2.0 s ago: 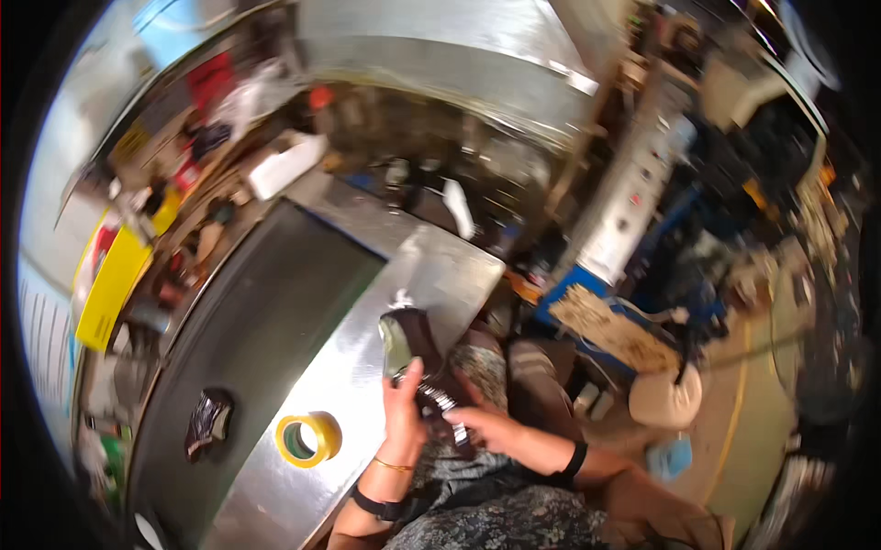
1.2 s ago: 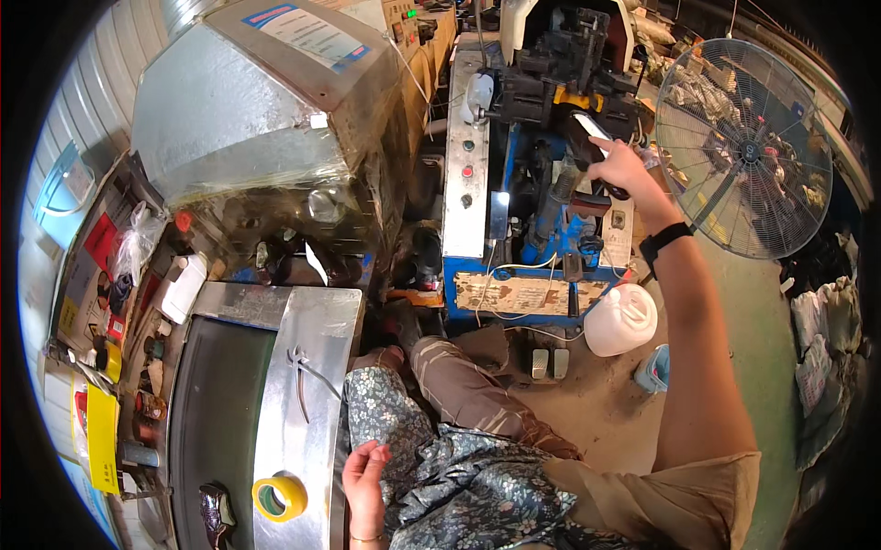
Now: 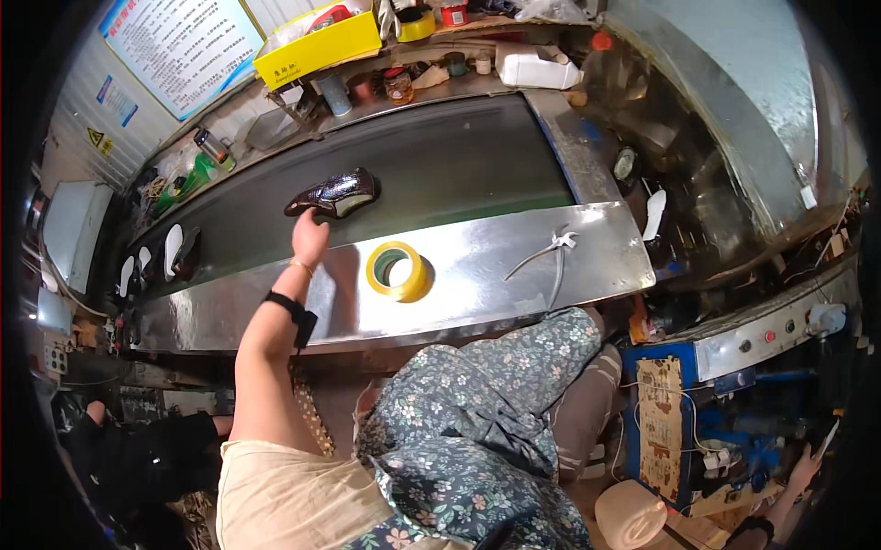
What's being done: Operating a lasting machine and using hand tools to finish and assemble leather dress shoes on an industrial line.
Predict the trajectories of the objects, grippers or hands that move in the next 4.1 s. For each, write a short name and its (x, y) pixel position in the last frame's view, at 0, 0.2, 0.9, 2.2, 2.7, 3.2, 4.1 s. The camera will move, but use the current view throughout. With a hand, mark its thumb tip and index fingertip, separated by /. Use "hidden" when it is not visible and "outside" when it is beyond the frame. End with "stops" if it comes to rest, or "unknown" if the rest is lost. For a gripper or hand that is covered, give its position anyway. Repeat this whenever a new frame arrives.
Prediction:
dark brown leather shoe on a last: (814, 425) (813, 416) (784, 479) stops
dark brown leather shoe on a last: (335, 195) (322, 196) (381, 183) (533, 402) (534, 395) (543, 397) (516, 370)
left hand: (333, 225)/(328, 207) (288, 220)/(277, 198) (348, 234)/(376, 213) (550, 379)/(560, 322) (558, 367)/(566, 326) (561, 352)/(575, 327) (520, 316)/(514, 332)

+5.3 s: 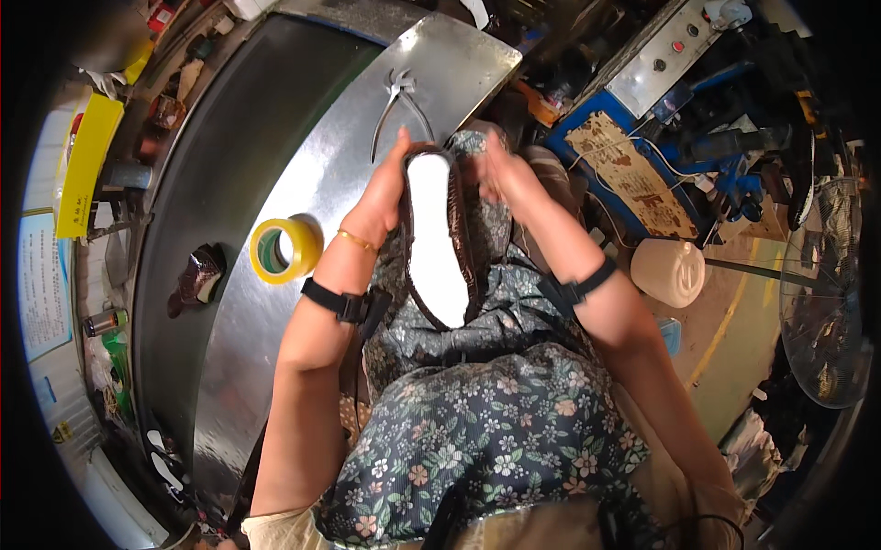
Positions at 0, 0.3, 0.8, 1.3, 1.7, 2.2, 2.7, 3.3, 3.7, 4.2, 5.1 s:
dark brown leather shoe on a last: (803, 172) (803, 172) (808, 169) (812, 168) (791, 203) (506, 250) (562, 137) (511, 7) stops
dark brown leather shoe on a last: (438, 239) (442, 248) (423, 211) (333, 187) (333, 187) (333, 187) (333, 152) (331, 163) (331, 156) (330, 152) (499, 173)
dark brown leather shoe on a last: (478, 11) (478, 11) (478, 11) (478, 11) (478, 11) (478, 11) (478, 11) (478, 11) outside (480, 16) (480, 16)
left hand: (404, 129)/(440, 150) (424, 152)/(422, 161) (425, 246)/(407, 199) (397, 274)/(398, 245) (498, 232)/(500, 199) (457, 150)/(499, 161) (350, 175)/(324, 151) (343, 179)/(307, 166) (349, 173)/(311, 163) (348, 168)/(311, 161) (511, 290)/(535, 252)
right hand: (491, 132)/(467, 170) (432, 137)/(434, 139) (458, 115)/(450, 124) (800, 175)/(817, 169) (748, 214)/(787, 219) (601, 224)/(564, 180) (615, 168)/(596, 142) (461, 28)/(491, 5) (473, 0)/outside (424, 12)/(432, 8) (598, 213)/(510, 178)

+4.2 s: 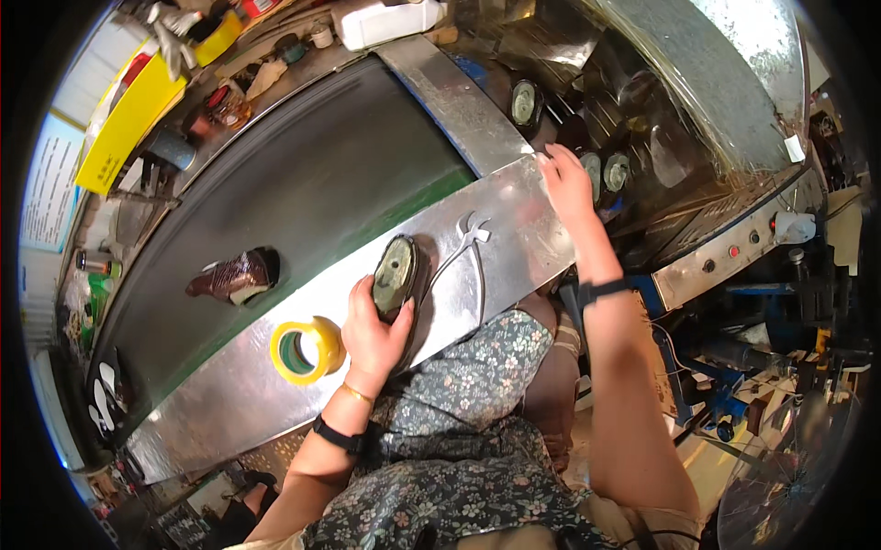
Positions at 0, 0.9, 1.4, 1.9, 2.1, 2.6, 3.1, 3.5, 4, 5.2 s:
dark brown leather shoe on a last: (398, 286) (560, 429) (789, 380) (793, 368) (788, 372) (794, 352) (793, 372) (791, 398) (778, 461) (778, 461)
dark brown leather shoe on a last: (235, 276) (235, 276) (235, 276) (235, 276) (235, 276) (235, 276) (235, 276) (287, 215) (469, 460) (495, 420)
left hand: (408, 304)/(373, 278) (522, 496)/(556, 493) (457, 436)/(469, 419) (478, 445)/(490, 433) (487, 449)/(498, 437) (437, 408)/(445, 395) (216, 270)/(197, 243) (267, 263)/(247, 252) (383, 406)/(444, 427) (512, 377)/(516, 355)
right hand: (543, 156)/(549, 149) (611, 471)/(563, 431) (762, 427)/(790, 412) (776, 393)/(795, 381) (768, 394)/(793, 384) (781, 371)/(801, 363) (779, 353)/(786, 335) (585, 415)/(590, 403) (521, 520)/(568, 439) (510, 399)/(511, 401)

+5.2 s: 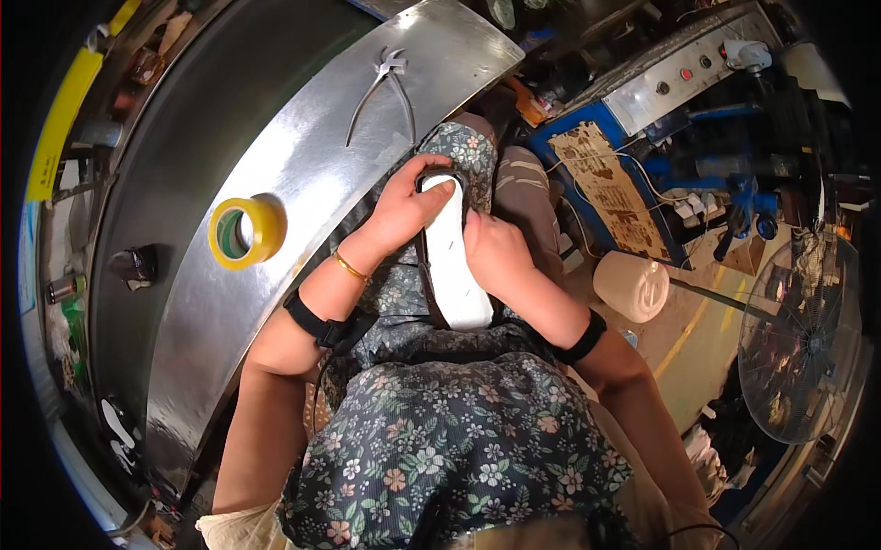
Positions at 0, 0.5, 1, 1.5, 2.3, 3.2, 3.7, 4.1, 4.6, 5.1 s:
dark brown leather shoe on a last: (811, 199) (811, 199) (811, 199) (811, 199) (811, 199) (811, 199) (811, 199) (797, 211) (776, 204) (454, 323)
dark brown leather shoe on a last: (452, 250) (447, 228) (415, 227) (423, 241) (448, 252) (458, 233) (434, 227) (298, 151) (317, 163) (317, 163)
left hand: (452, 186)/(452, 166) (398, 168)/(417, 176) (388, 218)/(376, 217) (408, 135)/(389, 155) (440, 180)/(430, 160) (445, 200)/(417, 172) (423, 245)/(444, 232) (346, 240)/(302, 188) (444, 258)/(448, 238) (479, 278)/(462, 228)
right hand: (462, 221)/(467, 229) (457, 207)/(458, 179) (419, 216)/(452, 178) (430, 125)/(431, 135) (471, 196)/(450, 218) (482, 226)/(458, 219) (457, 266)/(468, 223) (754, 182)/(760, 167) (741, 211)/(779, 210) (497, 290)/(472, 244)

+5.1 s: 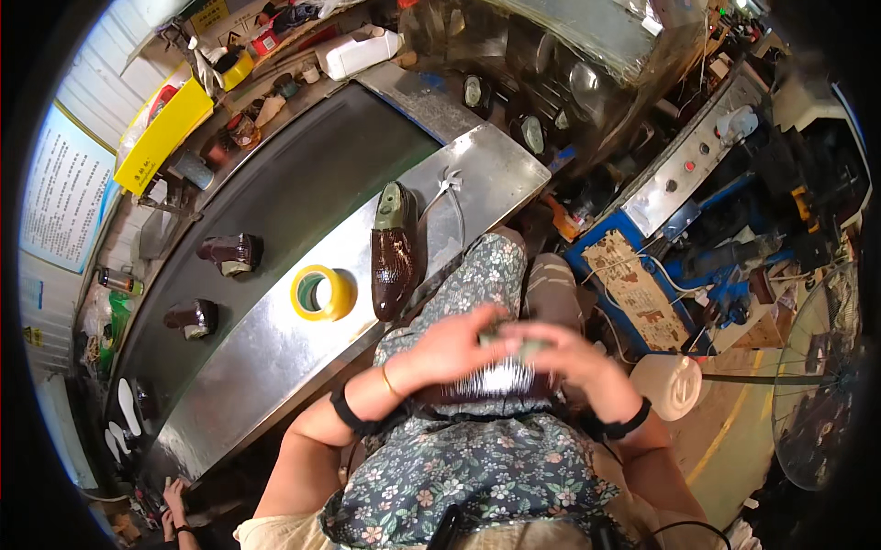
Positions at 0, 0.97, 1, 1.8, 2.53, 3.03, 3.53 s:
dark brown leather shoe on a last: (489, 374) (500, 113) stops
dark brown leather shoe on a last: (394, 252) (480, 248) (499, 243) (795, 237) (781, 228) hidden hidden
dark brown leather shoe on a last: (230, 253) (230, 253) (230, 253) (230, 253) (230, 253) (267, 216) (269, 185)
left hand: (511, 350)/(500, 314) (451, 236)/(445, 223) (476, 243)/(466, 223) (465, 320)/(468, 303) (450, 298)/(451, 287) (266, 222)/(248, 230) (273, 215)/(249, 206)
right hand: (525, 358)/(507, 327) (495, 270)/(507, 227) (517, 273)/(527, 228) (783, 262)/(796, 239) (775, 248)/(789, 234) unknown

